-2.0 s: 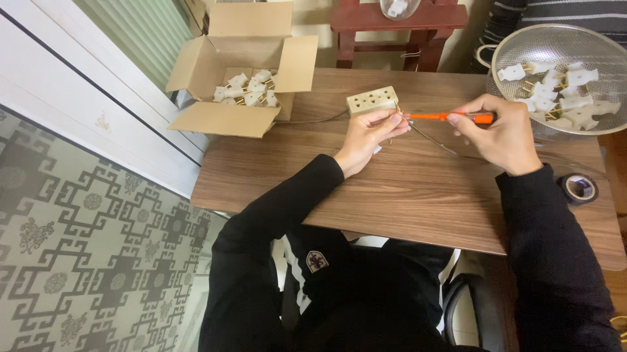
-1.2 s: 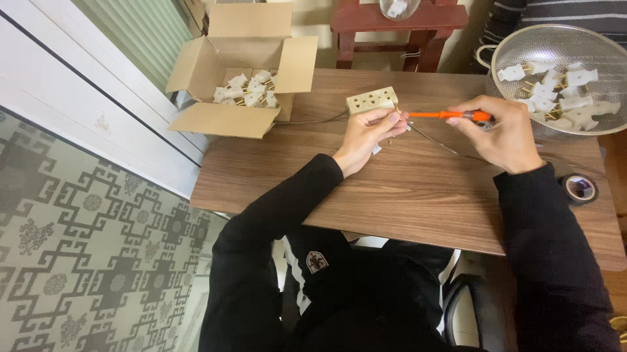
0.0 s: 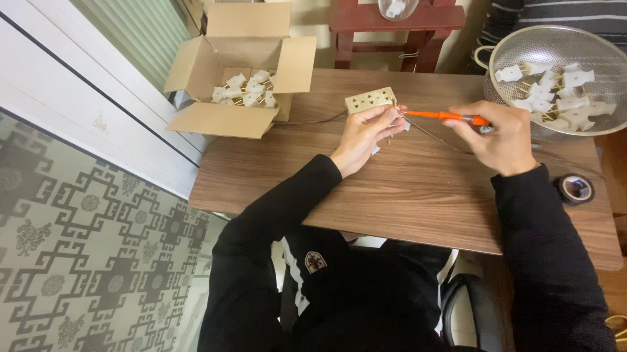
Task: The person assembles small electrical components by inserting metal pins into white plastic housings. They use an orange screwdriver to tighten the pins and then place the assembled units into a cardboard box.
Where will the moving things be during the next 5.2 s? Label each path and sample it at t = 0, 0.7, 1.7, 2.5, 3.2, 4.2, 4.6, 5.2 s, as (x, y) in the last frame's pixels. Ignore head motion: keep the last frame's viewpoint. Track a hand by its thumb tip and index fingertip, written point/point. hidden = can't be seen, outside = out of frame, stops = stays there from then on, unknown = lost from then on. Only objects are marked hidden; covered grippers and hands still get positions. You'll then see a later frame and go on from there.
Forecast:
orange screwdriver: (447, 115) (445, 119) (454, 124) (377, 171) stops
left hand: (395, 112)/(403, 109) (395, 114)/(404, 110) (400, 114)/(405, 110) (396, 109)/(396, 97) (399, 111)/(397, 104) stops
right hand: (445, 122)/(452, 113) (446, 115)/(452, 119) (459, 118)/(461, 126) (379, 176)/(376, 168) (408, 124)/(404, 115) (405, 127)/(402, 122) stops

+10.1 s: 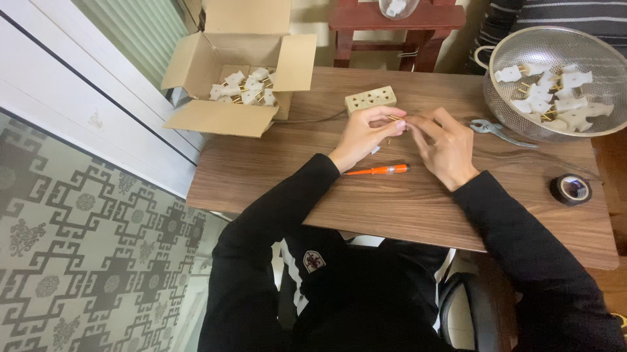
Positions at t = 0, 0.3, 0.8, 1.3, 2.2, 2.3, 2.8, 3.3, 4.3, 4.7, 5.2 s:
brown cord with brass plug pins: (403, 120) (401, 118) (400, 117) (401, 118) (421, 101) (416, 103) (412, 109) (412, 111) (411, 111) (406, 116) (401, 124)
white plastic plug housing half: (375, 150) (375, 150) (375, 150) (375, 150) (375, 150) (372, 143) (365, 139) hidden hidden hidden hidden
white plastic plug housing half: hidden hidden (400, 123) (400, 123) (400, 123) (400, 123) (400, 123) (400, 123) (403, 121) (398, 138) (395, 136)
left hand: (405, 123)/(403, 112) (404, 121)/(403, 109) (397, 114)/(397, 102) (401, 120)/(404, 107) (379, 137)/(379, 130) (378, 149)/(380, 135) (372, 135)/(375, 130) (391, 140)/(394, 136) (399, 143)/(399, 126) (393, 141)/(387, 138) (390, 121)/(392, 117)
right hand: (411, 123)/(407, 122) (409, 123)/(408, 117) (412, 126)/(409, 121) (410, 126)/(408, 122) (431, 108)/(429, 109) (426, 108)/(425, 112) (423, 118)/(423, 114) (422, 120)/(422, 115) (422, 118)/(422, 114) (417, 124)/(417, 120) (409, 129)/(410, 125)

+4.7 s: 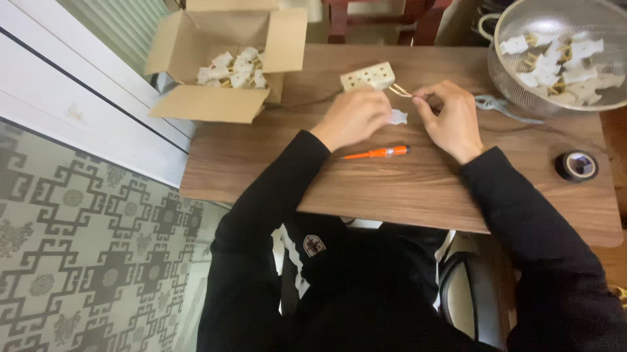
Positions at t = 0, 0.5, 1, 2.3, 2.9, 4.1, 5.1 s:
brown cord with brass plug pins: (405, 94) (400, 103) (396, 111) (394, 114) (392, 116) (391, 118) (387, 121)
left hand: (391, 121)/(385, 118) (388, 100)/(390, 96) (387, 110)/(386, 110) (390, 110)/(386, 115) (387, 113)/(388, 113) (386, 113)/(382, 115) (385, 125)/(383, 119)
right hand: (417, 102)/(417, 98) (408, 108)/(409, 103) (400, 115)/(405, 111) (400, 116)/(400, 116) (397, 121)/(397, 117) (401, 124)/(396, 116) (392, 124)/(390, 121)

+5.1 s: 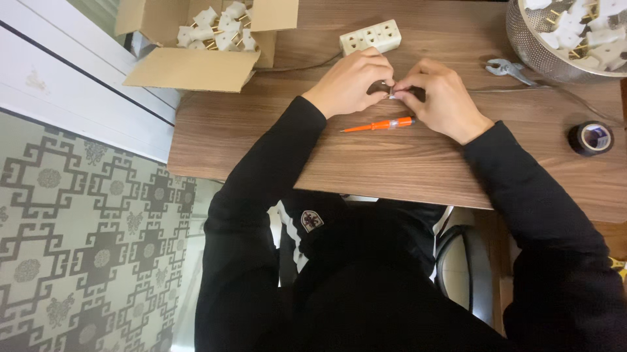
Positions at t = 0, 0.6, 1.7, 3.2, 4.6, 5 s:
brown cord with brass plug pins: (391, 90) (392, 90) (394, 89) (398, 89) (407, 91) (407, 89)
white plastic plug housing half: (392, 95) (391, 97) (396, 94) (400, 94) (407, 96) (405, 94)
left hand: (388, 95)/(386, 88) (389, 98)/(388, 90) (395, 98)/(391, 91) (392, 99)/(391, 90) (401, 96)/(400, 96) (401, 97)/(402, 97)
right hand: (397, 94)/(394, 90) (397, 95)/(398, 93) (406, 96)/(399, 97) (408, 104)/(412, 107) (411, 97)/(407, 99) (410, 97)/(407, 94)

